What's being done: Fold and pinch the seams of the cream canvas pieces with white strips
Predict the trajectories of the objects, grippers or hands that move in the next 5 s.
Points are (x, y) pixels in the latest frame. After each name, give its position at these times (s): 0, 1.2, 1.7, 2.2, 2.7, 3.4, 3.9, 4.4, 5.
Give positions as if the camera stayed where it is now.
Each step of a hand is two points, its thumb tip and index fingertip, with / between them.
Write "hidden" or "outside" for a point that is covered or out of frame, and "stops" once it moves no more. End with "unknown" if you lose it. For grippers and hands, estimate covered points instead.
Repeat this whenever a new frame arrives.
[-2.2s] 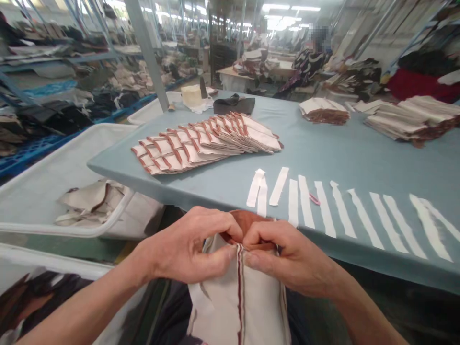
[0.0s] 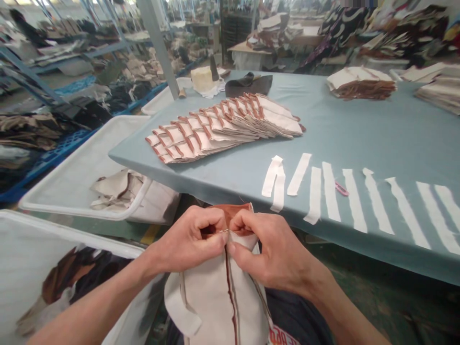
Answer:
cream canvas piece with brown lining and white strip: (224, 286) (221, 284) (228, 281) (223, 281) (221, 284) (224, 281) (233, 306) (282, 319) (268, 309)
left hand: (228, 236)/(211, 245) (216, 238)/(214, 249) (218, 240)/(231, 241) (226, 242)/(212, 252) (226, 255)/(212, 261) (217, 245)/(186, 260) (209, 258)/(173, 251) (258, 247)/(269, 263) (259, 244)/(250, 251)
right hand: (233, 243)/(240, 245) (234, 248)/(241, 249) (234, 239)/(242, 244) (241, 244)/(242, 256) (237, 255)/(236, 271) (250, 246)/(254, 245) (286, 310)/(293, 284) (274, 261)/(286, 274) (265, 248)/(273, 264)

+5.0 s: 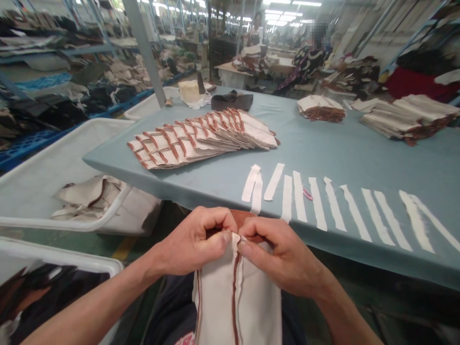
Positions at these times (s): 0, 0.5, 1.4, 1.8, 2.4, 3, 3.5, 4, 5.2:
cream canvas piece with brown lining and white strip: (237, 292) (238, 285) (230, 286) (224, 286) (207, 286) (209, 283) (224, 303) (237, 303) (227, 276)
left hand: (232, 238)/(225, 245) (231, 236)/(228, 245) (223, 245)/(217, 248) (214, 237)/(208, 246) (203, 239)/(198, 245) (202, 234)/(200, 248) (210, 249)/(217, 257) (209, 252)/(229, 257) (213, 242)/(209, 256)
right hand: (237, 241)/(244, 255) (240, 233)/(246, 246) (240, 240)/(240, 255) (235, 229)/(233, 243) (219, 229)/(216, 237) (218, 239)/(218, 245) (228, 256)/(239, 259) (238, 267)/(244, 262) (231, 241)/(240, 250)

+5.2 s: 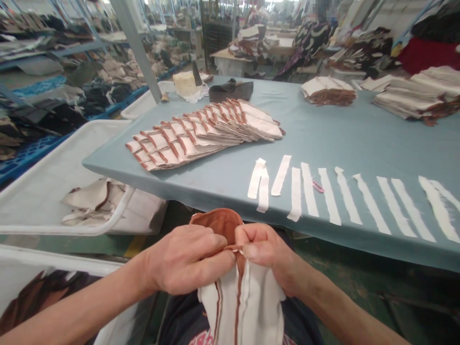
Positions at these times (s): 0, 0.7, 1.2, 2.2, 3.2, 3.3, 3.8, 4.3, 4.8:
cream canvas piece with brown lining and white strip: (239, 290) (235, 296) (241, 298) (259, 293) (254, 280) (253, 279) (253, 281) (245, 279) (247, 280)
left hand: (220, 251)/(217, 264) (237, 252)/(219, 269) (224, 280)/(190, 291) (239, 257)/(236, 263) (252, 245)/(244, 264) (250, 244)/(244, 263) (243, 256)/(235, 263) (236, 255)/(230, 262) (237, 253)/(236, 265)
right hand: (240, 253)/(250, 259) (248, 253)/(254, 267) (253, 259)/(259, 260) (250, 261)/(264, 271) (257, 260)/(268, 259) (256, 258)/(266, 258) (254, 253)/(262, 258) (246, 251)/(252, 254) (249, 249)/(253, 253)

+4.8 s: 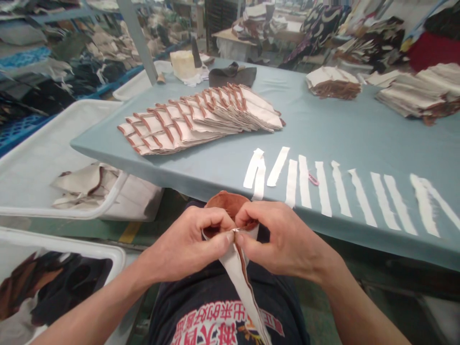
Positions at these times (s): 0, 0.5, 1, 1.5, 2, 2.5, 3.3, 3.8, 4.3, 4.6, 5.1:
cream canvas piece with brown lining and white strip: (237, 264) (236, 271) (245, 281) (246, 269) (245, 269) (240, 275) (224, 276) (227, 270) (233, 276) (234, 277) (238, 275)
left hand: (229, 239)/(228, 250) (228, 245)/(224, 255) (231, 248)/(232, 266) (243, 246)/(242, 265) (238, 245)/(236, 263) (229, 255)/(228, 267) (214, 251)/(213, 263) (203, 249)/(217, 251) (225, 253)/(220, 267) (231, 257)/(215, 267) (236, 253)/(215, 267)
right hand: (241, 235)/(245, 239) (241, 239)/(244, 248) (249, 242)/(248, 252) (252, 242)/(252, 246) (252, 240)/(254, 253) (243, 255)/(248, 258) (231, 255)/(234, 258) (223, 247)/(228, 250) (245, 255)/(244, 268) (250, 255)/(249, 268) (242, 250)/(244, 263)

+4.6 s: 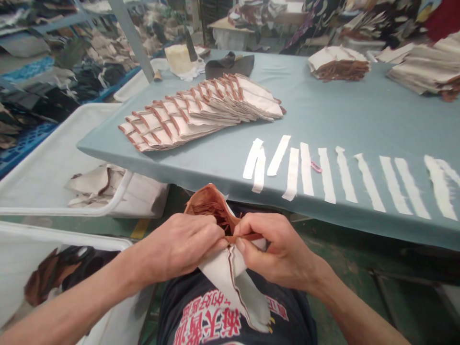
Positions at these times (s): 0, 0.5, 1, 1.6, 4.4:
cream canvas piece with brown lining and white strip: (229, 261) (232, 258) (224, 251) (222, 255) (274, 244)
left hand: (225, 241)/(211, 253) (230, 238)/(210, 252) (225, 231)/(208, 249) (223, 238)/(208, 251) (260, 309)/(262, 278)
right hand: (245, 240)/(243, 252) (236, 235)/(238, 247) (228, 238)/(237, 238) (210, 251)/(239, 239) unknown

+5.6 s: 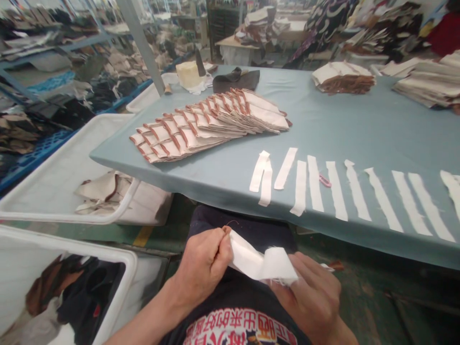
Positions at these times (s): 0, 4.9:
right hand: (272, 268)/(276, 282) (156, 224)/(161, 193)

